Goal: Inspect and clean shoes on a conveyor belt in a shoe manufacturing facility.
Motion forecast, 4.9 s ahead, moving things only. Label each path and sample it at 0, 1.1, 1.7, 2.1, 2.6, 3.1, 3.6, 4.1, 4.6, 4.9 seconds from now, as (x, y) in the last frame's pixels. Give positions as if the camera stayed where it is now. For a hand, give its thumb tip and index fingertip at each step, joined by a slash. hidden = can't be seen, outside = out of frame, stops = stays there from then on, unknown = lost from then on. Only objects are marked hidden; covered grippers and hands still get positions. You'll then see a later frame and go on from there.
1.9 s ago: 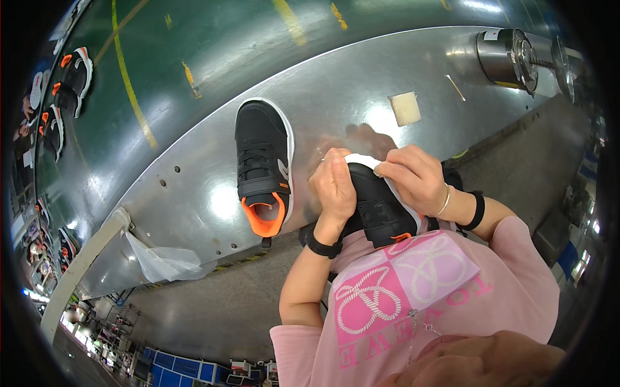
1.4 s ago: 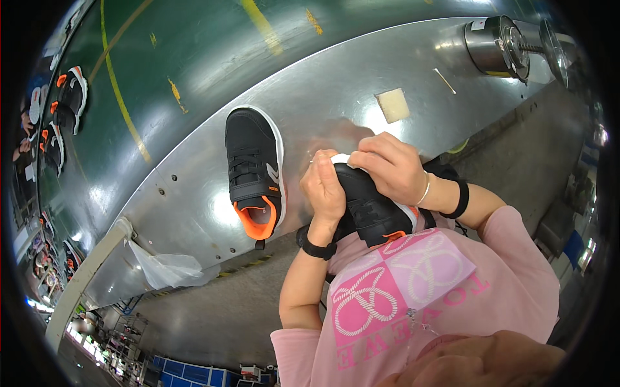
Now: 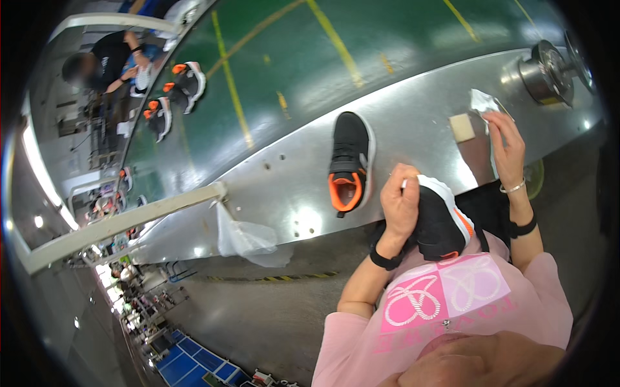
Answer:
black sneaker with orange lining: (439, 219) (320, 184) (315, 147) (240, 92) (238, 95) (229, 110) stops
black sneaker with orange lining: (351, 162) (351, 162) (351, 145) (272, 77) (265, 80) (249, 92) stops
black sneaker with orange lining: (191, 82) (191, 82) (191, 82) (191, 82) (191, 82) (191, 82) (191, 82) (191, 82) (191, 82) (193, 101)
black sneaker with orange lining: (177, 96) (177, 96) (177, 96) (177, 96) (177, 96) (177, 96) (177, 96) (177, 96) (177, 96) (174, 110)
left hand: (413, 176)/(415, 180) (305, 199)/(293, 186) (366, 188)/(345, 175) (295, 107)/(272, 102) (285, 119)/(259, 99) (311, 147)/(289, 134) (316, 143)/(294, 129) (187, 120)/(188, 126) (182, 98)/(163, 102) (189, 89)/(172, 94)
right hand: (493, 125)/(488, 115) (419, 190)/(415, 188) (406, 174)/(403, 173) (406, 167)/(403, 165) (406, 166)/(404, 164) (406, 160)/(403, 161) (421, 150)/(419, 151) (417, 163)/(420, 158) (230, 127)/(221, 117) (193, 116)/(177, 107)

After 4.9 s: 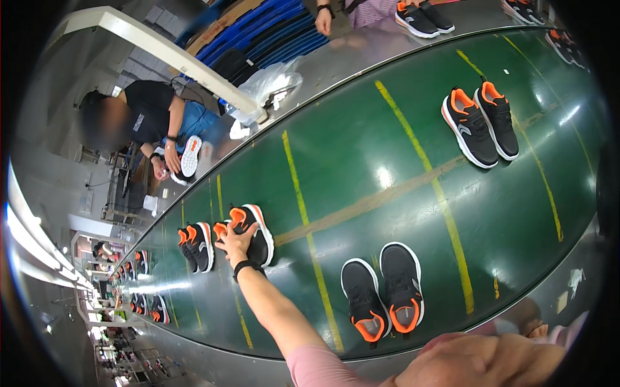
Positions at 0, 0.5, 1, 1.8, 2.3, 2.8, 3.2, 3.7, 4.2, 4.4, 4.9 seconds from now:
black sneaker with orange lining: (256, 234) (279, 337) (507, 335) (509, 380) (489, 360) (484, 336) (483, 334) (481, 333) (478, 335) (478, 338) (468, 365)
black sneaker with orange lining: (230, 240) (231, 330) hidden (543, 366) (530, 348) (525, 338) (525, 336) (525, 335) (527, 335) (526, 335) (515, 342)
left hand: (257, 225)/(229, 220) (264, 241)/(240, 239) (452, 339)/(482, 316) (476, 359)/(451, 355) (472, 366)/(468, 349) (478, 361)/(477, 345) (480, 361)/(478, 347) (481, 364)/(479, 350) (481, 370)/(479, 355) (483, 372)/(478, 357) outside/(474, 382)
right hand: (256, 254)/(232, 234) (263, 254)/(242, 245) (466, 305)/(472, 291) (520, 336)/(522, 315) (529, 323)/(519, 308) (530, 323)/(519, 315) (530, 322)/(519, 313) (531, 320)/(520, 312) (533, 322)/(521, 314) (532, 323)/(521, 315) (521, 337)/(514, 326)

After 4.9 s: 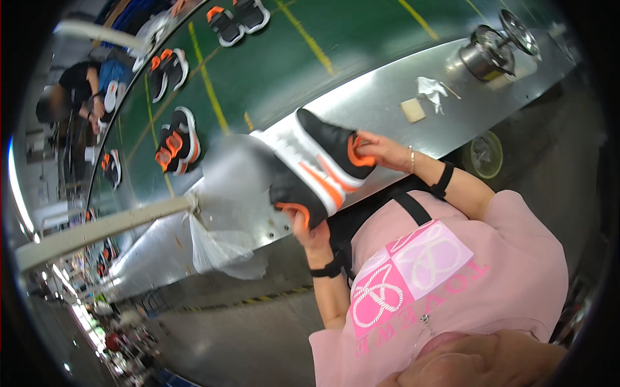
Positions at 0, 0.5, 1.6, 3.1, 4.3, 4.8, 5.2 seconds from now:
black sneaker with orange lining: (295, 184) (343, 141) (342, 144) (349, 138) (347, 139) (343, 140) (349, 142)
black sneaker with orange lining: (335, 147) (306, 163) stops
left hand: (298, 211)/(292, 192) (351, 165)/(326, 145) (353, 164)/(343, 151) (357, 162)/(343, 149) (357, 160)/(345, 149) (350, 158)/(337, 147) (356, 167)/(333, 151)
right hand: (357, 152)/(345, 143) (384, 132)/(377, 131) (386, 151)/(387, 145) (394, 139)/(386, 138) (397, 147)/(389, 143) (383, 142)/(378, 137) (383, 147)/(381, 143)

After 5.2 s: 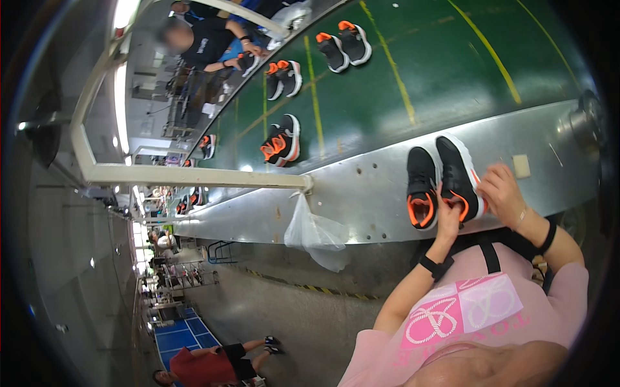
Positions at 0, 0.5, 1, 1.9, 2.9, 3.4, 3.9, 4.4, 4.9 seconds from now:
black sneaker with orange lining: (459, 178) (458, 173) (457, 174) (465, 159) (461, 172) (394, 217) (392, 207) (404, 192) (410, 195)
black sneaker with orange lining: (421, 188) (421, 188) (421, 188) (421, 188) (421, 188) (417, 176) (435, 183) (431, 180) (443, 181)
left hand: (458, 202)/(444, 181) (458, 198)/(447, 179) (457, 198)/(443, 177) (465, 188)/(448, 164) (455, 196)/(450, 177) (378, 238)/(405, 206) (383, 230)/(384, 212) (416, 209)/(387, 189) (388, 204)/(392, 194)
right hand: (484, 193)/(483, 189) (487, 203)/(487, 200) (483, 195)/(483, 192) (492, 180)/(490, 176) (528, 160)/(527, 150) (411, 197)/(414, 166) (450, 186)/(440, 168) (451, 199)/(440, 192) (461, 164)/(455, 161)

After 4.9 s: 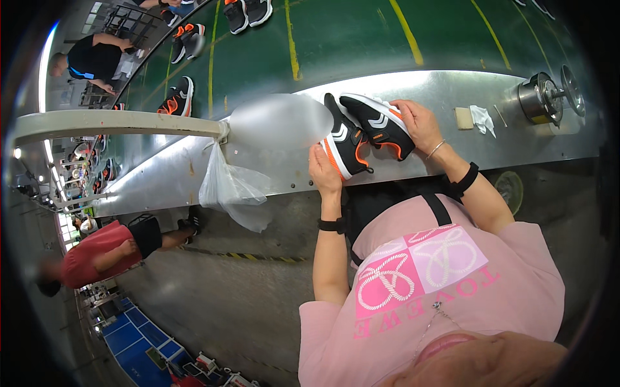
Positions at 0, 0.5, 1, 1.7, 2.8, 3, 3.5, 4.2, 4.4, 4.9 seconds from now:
black sneaker with orange lining: (341, 138) (343, 139) (342, 139) (348, 147) (355, 135) (354, 133) (353, 136) (352, 133) (339, 126) (338, 117)
black sneaker with orange lining: (379, 125) (380, 124) (382, 125) (394, 134) (390, 123) (390, 122) (388, 124) (384, 122) (372, 118) (373, 116)
left hand: (316, 147)/(319, 139) (316, 148)/(321, 139) (314, 146)/(319, 139) (339, 161)/(330, 142) (327, 137)/(351, 125) (326, 136)/(349, 125) (325, 138)/(349, 129) (329, 136)/(344, 129) (320, 138)/(308, 127) (381, 164)/(372, 138)
right hand: (402, 106)/(395, 104) (405, 104)/(396, 105) (401, 104)/(393, 103) (413, 128)/(400, 109) (405, 106)/(381, 111) (406, 104)/(380, 113) (403, 105)/(379, 114) (401, 110)/(391, 108) (395, 124)/(395, 105) (411, 112)/(405, 108)

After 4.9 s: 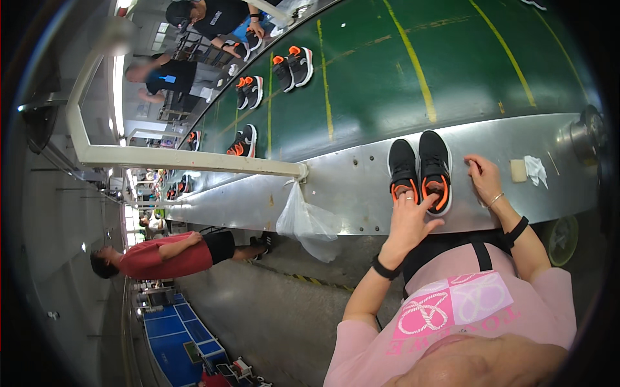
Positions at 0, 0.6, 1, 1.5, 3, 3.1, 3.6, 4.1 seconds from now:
black sneaker with orange lining: (404, 172) (365, 102) (345, 98) stops
black sneaker with orange lining: (435, 172) (397, 97) (375, 84) stops
black sneaker with orange lining: (300, 66) (300, 66) (300, 66) (300, 53) (484, 198) (481, 203) (478, 220) (460, 211)
black sneaker with orange lining: (283, 74) (283, 74) (283, 74) (282, 63) (456, 168) stops
left hand: (439, 219)/(433, 194) (406, 126)/(387, 114) (356, 91)/(351, 84) (312, 67)/(291, 57) (413, 191)/(432, 192) (415, 202)/(433, 200) (417, 207)/(406, 191) (417, 196)/(404, 190)
right hand: (472, 164)/(467, 159) (477, 168)/(472, 164) (479, 176)/(476, 173) (489, 200)/(488, 198) (483, 168)/(481, 164) (483, 165)/(480, 161) (478, 167)/(477, 162) (477, 167)/(476, 161)

